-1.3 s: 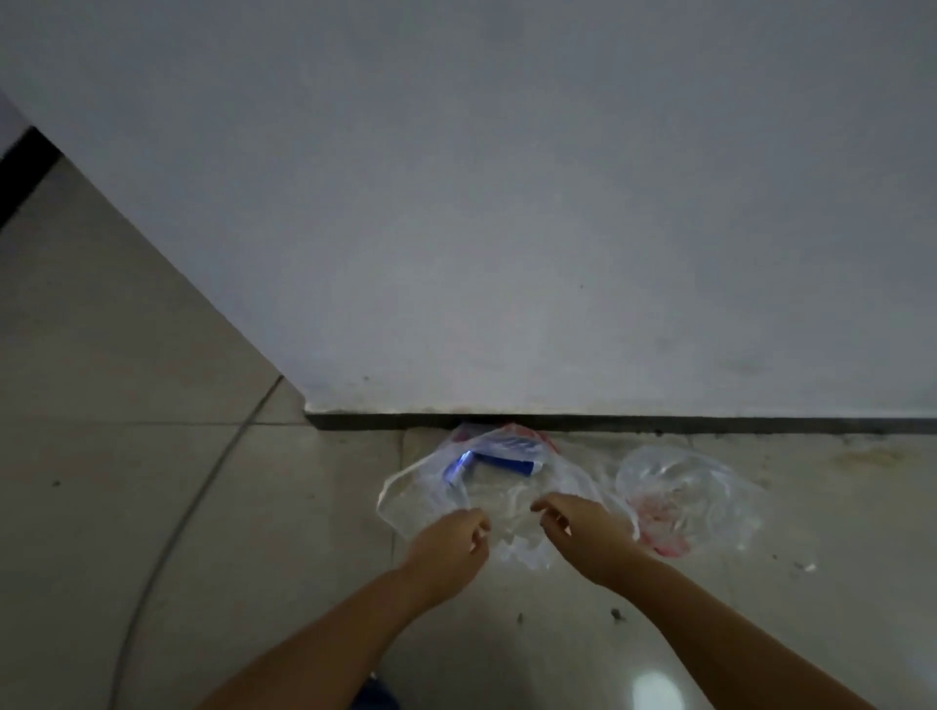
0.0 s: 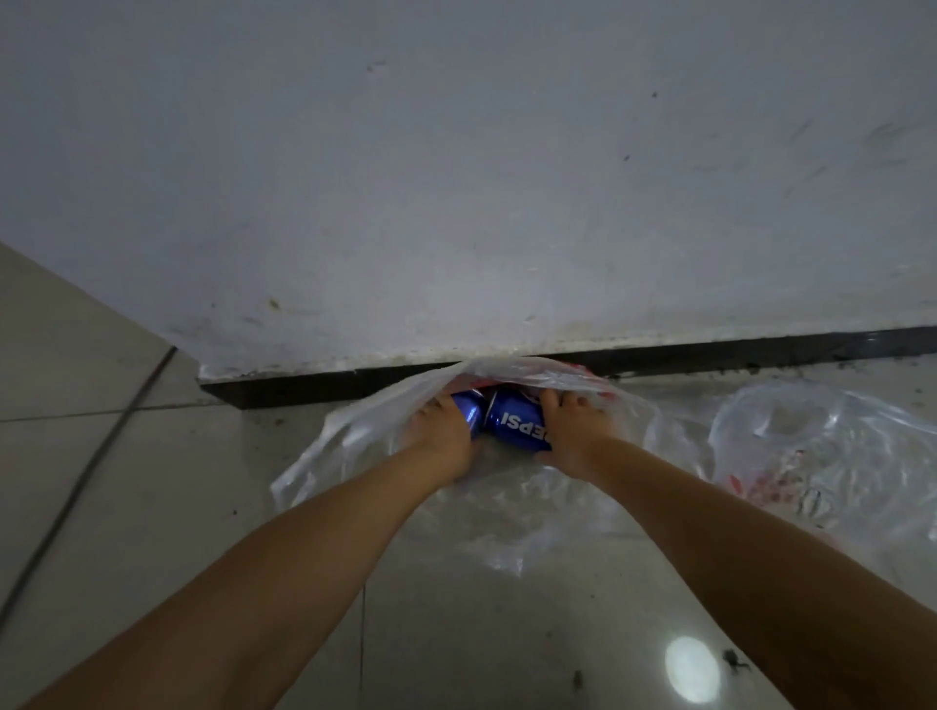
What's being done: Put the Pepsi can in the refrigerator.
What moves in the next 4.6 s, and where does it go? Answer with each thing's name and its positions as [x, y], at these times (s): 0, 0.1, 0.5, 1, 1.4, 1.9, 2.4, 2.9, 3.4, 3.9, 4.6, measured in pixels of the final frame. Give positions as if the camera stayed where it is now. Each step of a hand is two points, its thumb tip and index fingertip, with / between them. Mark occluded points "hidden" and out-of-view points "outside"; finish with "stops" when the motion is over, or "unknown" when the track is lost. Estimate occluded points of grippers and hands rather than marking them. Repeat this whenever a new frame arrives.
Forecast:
blue Pepsi can: [464, 410] [463, 414] [482, 506] hidden hidden hidden hidden hidden hidden hidden hidden
blue Pepsi can: [518, 419] [516, 422] [566, 483] hidden hidden hidden hidden hidden hidden hidden hidden
left hand: [481, 440]/[436, 391] [480, 449]/[432, 398] [518, 480]/[490, 500] unknown
right hand: [536, 456]/[544, 386] [529, 460]/[543, 391] [539, 479]/[567, 491] unknown

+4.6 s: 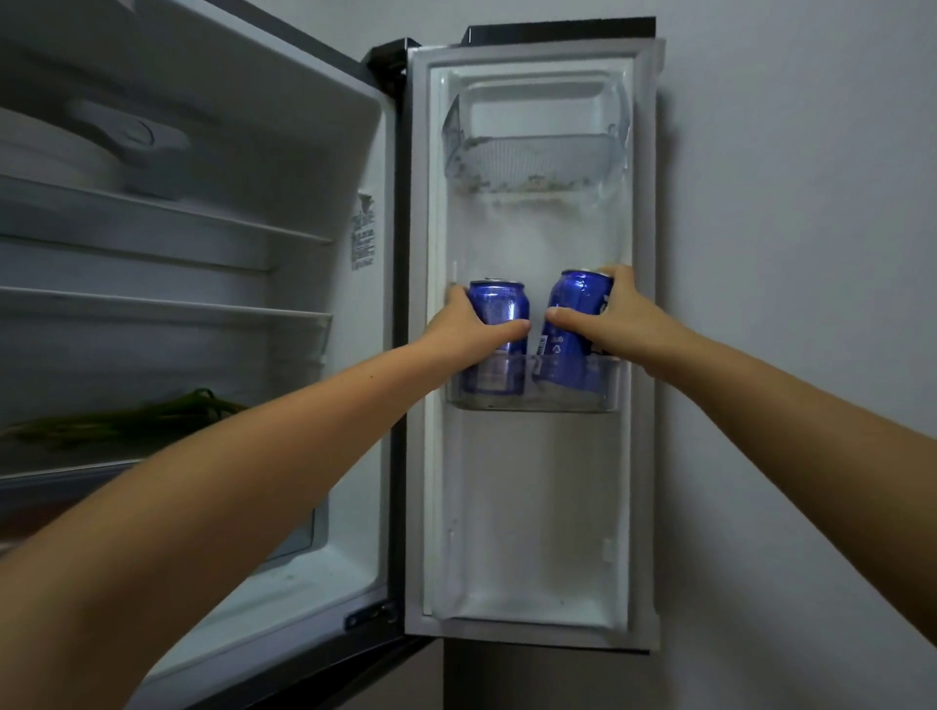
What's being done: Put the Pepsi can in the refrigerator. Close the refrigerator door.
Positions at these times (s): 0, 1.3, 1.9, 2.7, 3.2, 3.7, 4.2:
blue Pepsi can: [572, 329] hidden hidden [482, 341] stops
wide refrigerator door with paper notes: hidden hidden hidden outside outside [5, 379] [5, 379]

